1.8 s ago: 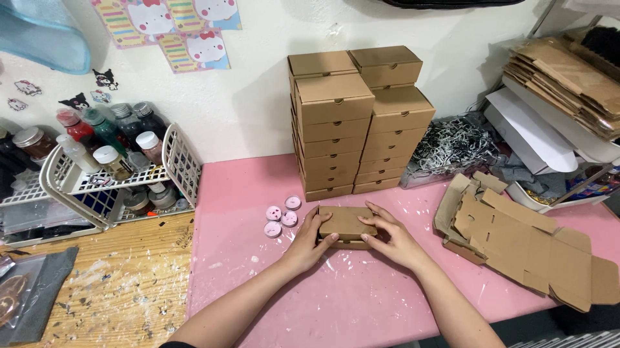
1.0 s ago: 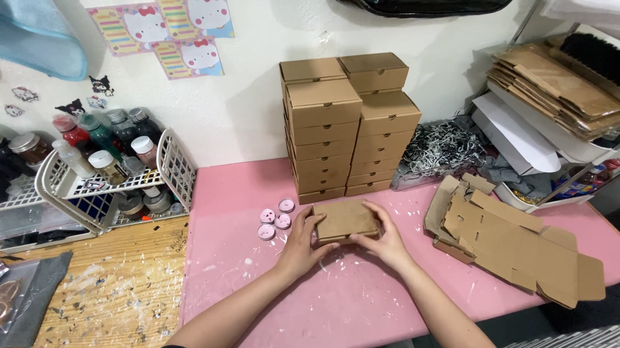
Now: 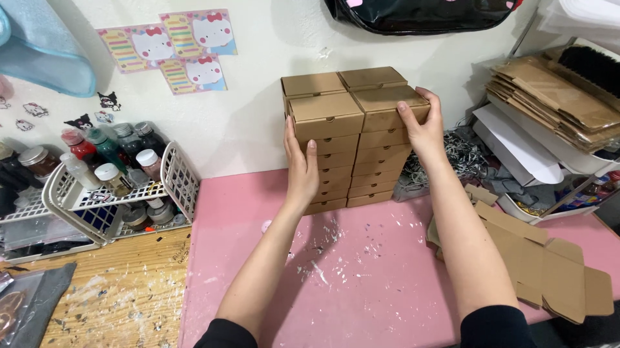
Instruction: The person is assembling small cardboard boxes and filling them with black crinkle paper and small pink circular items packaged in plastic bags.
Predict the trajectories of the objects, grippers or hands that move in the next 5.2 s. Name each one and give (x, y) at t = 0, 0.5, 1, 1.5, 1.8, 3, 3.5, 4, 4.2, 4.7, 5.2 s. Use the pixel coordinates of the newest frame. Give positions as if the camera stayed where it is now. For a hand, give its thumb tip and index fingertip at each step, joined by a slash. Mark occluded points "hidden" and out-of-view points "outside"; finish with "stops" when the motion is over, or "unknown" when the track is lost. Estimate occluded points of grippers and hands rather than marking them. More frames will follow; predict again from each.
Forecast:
foldable cardboard box with lid flaps: (526, 259) (526, 259) (525, 258) (526, 262) (518, 248) (366, 260) (345, 248) (336, 232) (334, 229) (335, 229) (333, 236)
left hand: (312, 141)/(287, 118) (309, 141)/(279, 122) (403, 240)/(409, 230) (449, 249)/(446, 230) (450, 254)/(444, 239) (334, 318)/(362, 242) (309, 259)/(300, 214) (309, 255)/(294, 208) (315, 266)/(303, 204) (325, 291)/(319, 252) (315, 255)/(315, 241)
right hand: (399, 105)/(415, 89) (427, 105)/(442, 92) (432, 218)/(452, 218) (462, 216)/(472, 217) (479, 210)/(489, 201) (365, 323)/(341, 317) (399, 273)/(396, 257) (365, 270)/(377, 206) (360, 262)/(367, 206) (377, 267)/(370, 211) (350, 261)/(362, 224)

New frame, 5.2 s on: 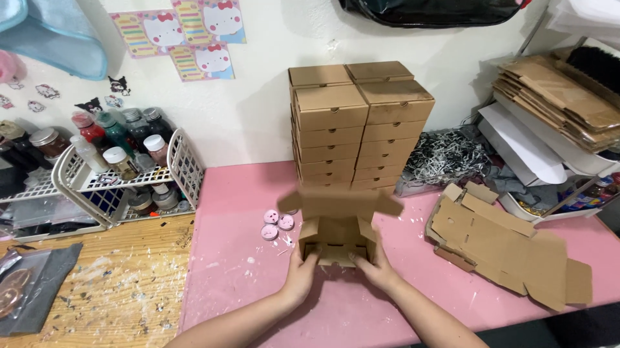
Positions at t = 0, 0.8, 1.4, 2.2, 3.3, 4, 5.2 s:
foldable cardboard box with lid flaps: (337, 230) (351, 238) (349, 245) (349, 229) (350, 230) (356, 237) (356, 237)
clump of black and white crinkle paper: hidden hidden hidden hidden (439, 129) (423, 172) (372, 181)
left hand: (318, 249)/(319, 235) (315, 257)/(312, 240) (340, 284)/(316, 223) (335, 257)/(326, 227) (341, 272)/(357, 260) (410, 216)/(406, 180) (359, 184)/(368, 173)
right hand: (353, 256)/(366, 220) (372, 232)/(371, 218) (366, 233)/(369, 220) (374, 218)/(374, 205) (439, 135)/(441, 125) (435, 175)/(431, 163) (451, 147)/(450, 141)

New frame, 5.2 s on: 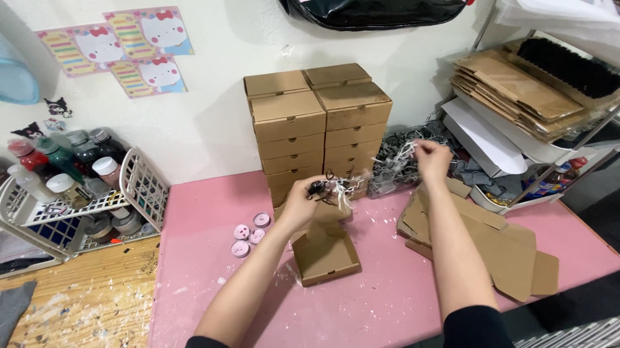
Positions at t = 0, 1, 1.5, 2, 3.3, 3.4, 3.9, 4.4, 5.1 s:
clump of black and white crinkle paper: (336, 189) (322, 253) (324, 262) (329, 259) (322, 261) (322, 261) (321, 268) (323, 267) (329, 263)
small tuft of crinkle paper: hidden hidden hidden hidden (348, 216) (342, 219) (326, 247) (328, 254) hidden
left hand: (325, 192)/(333, 179) (303, 261)/(318, 241) (316, 291)/(315, 260) (315, 292)/(314, 277) (338, 221)/(339, 212) (326, 230)/(330, 221) (317, 257)/(318, 246) (324, 264)/(328, 245) (328, 286)/(328, 269)
right hand: (416, 144)/(415, 138) (331, 262)/(318, 233) (338, 251)/(327, 246) (382, 170)/(380, 143) (363, 208)/(358, 202) (357, 211)/(352, 204) (360, 204)/(356, 200) (363, 202)/(359, 198) (365, 229)/(363, 227)

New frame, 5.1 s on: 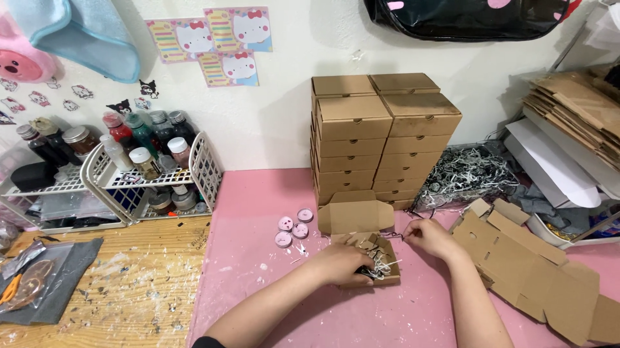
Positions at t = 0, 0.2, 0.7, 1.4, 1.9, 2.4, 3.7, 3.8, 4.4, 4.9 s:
left hand: (368, 286)/(369, 271) (366, 287)/(370, 267) (356, 273)/(357, 262) (355, 278)/(355, 271) (378, 302)/(385, 273) (356, 281)/(363, 266) (364, 279)/(369, 263) (365, 275)/(369, 262) (363, 262)/(361, 246) (362, 284)/(365, 276)
right hand: (408, 239)/(406, 236) (407, 228)/(405, 224) (387, 259)/(377, 253) (383, 249)/(373, 242) (399, 236)/(389, 236) (392, 247)/(388, 235) (422, 216)/(426, 214) (427, 214)/(430, 213) (468, 187)/(467, 179) (433, 183)/(429, 181)

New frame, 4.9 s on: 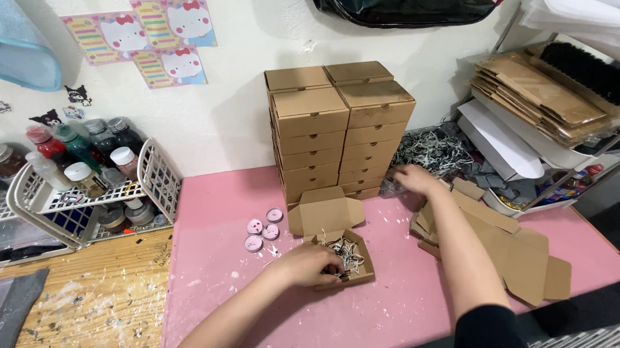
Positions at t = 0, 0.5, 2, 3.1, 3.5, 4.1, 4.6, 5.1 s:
clump of black and white crinkle paper: (344, 258) (340, 255) (345, 258) (348, 260) (348, 260) (337, 272) stops
small clear plastic bag: hidden hidden hidden hidden (435, 151) (344, 221) (329, 227) (326, 236)
left hand: (335, 283)/(338, 274) (330, 283)/(333, 273) (335, 283)/(339, 269) (339, 287)/(343, 269) (339, 286)/(347, 270) (339, 215)/(315, 178) (331, 223)/(327, 209) (329, 227)/(326, 214)
right hand: (396, 171)/(392, 169) (394, 181)/(405, 171) (429, 148)/(426, 139) (415, 165)/(417, 161) (445, 155)/(445, 151) (360, 219)/(355, 216) (346, 234)/(352, 212) (347, 235)/(353, 224)

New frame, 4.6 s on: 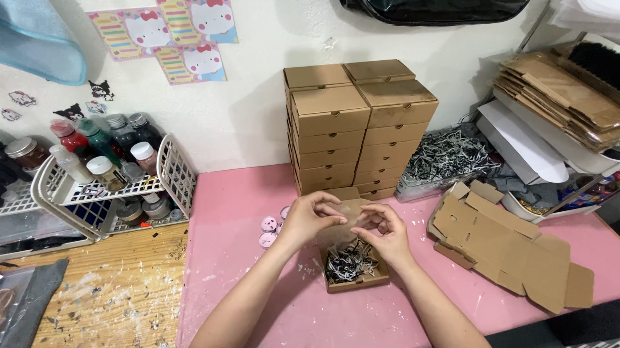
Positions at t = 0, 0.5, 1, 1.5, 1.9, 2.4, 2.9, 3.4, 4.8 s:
small clear plastic bag: (341, 224) (337, 233) (333, 255) (316, 234) (272, 234) (281, 243) (300, 250) (301, 256) (356, 231)
small pink round item: hidden hidden hidden hidden hidden (301, 214) (308, 215) (314, 227) (369, 233)
left hand: (343, 220)/(340, 206) (341, 224)/(338, 211) (339, 239)/(338, 229) (305, 219)/(303, 219) (263, 217)/(259, 218) (270, 225)/(271, 223) (294, 242)/(301, 238) (302, 237)/(306, 230) (339, 235)/(335, 201)
right hand: (357, 231)/(364, 210) (359, 232)/(364, 222) (349, 244)/(348, 242) (334, 254)/(333, 229) (295, 239)/(285, 225) (305, 229)/(299, 210) (319, 226)/(302, 204) (330, 236)/(306, 214) (377, 225)/(375, 208)

